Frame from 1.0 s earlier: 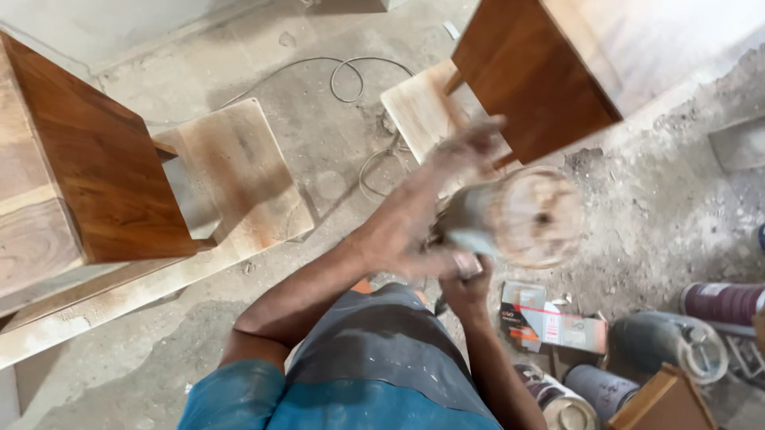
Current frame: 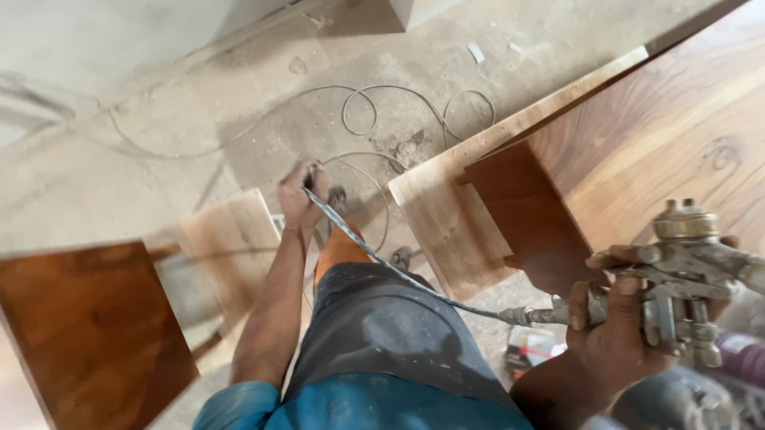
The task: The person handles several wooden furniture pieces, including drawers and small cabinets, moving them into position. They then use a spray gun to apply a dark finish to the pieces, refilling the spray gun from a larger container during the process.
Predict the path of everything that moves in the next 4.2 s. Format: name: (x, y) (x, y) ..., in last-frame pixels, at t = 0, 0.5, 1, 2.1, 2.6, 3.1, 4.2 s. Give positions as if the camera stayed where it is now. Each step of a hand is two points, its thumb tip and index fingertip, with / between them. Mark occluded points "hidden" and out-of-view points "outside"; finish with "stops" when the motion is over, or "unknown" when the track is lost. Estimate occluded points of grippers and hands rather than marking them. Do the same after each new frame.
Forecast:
spray gun with white paint cup: (699, 277) (596, 118) (599, 67) outside outside outside outside
thin gray air hose: (347, 231) (292, 25) outside outside outside outside outside
left hand: (318, 170)/(319, 164) outside outside outside outside/(545, 7) outside outside
right hand: (626, 273)/(707, 265) (498, 102)/(554, 98) (525, 37)/(571, 45) outside outside outside outside

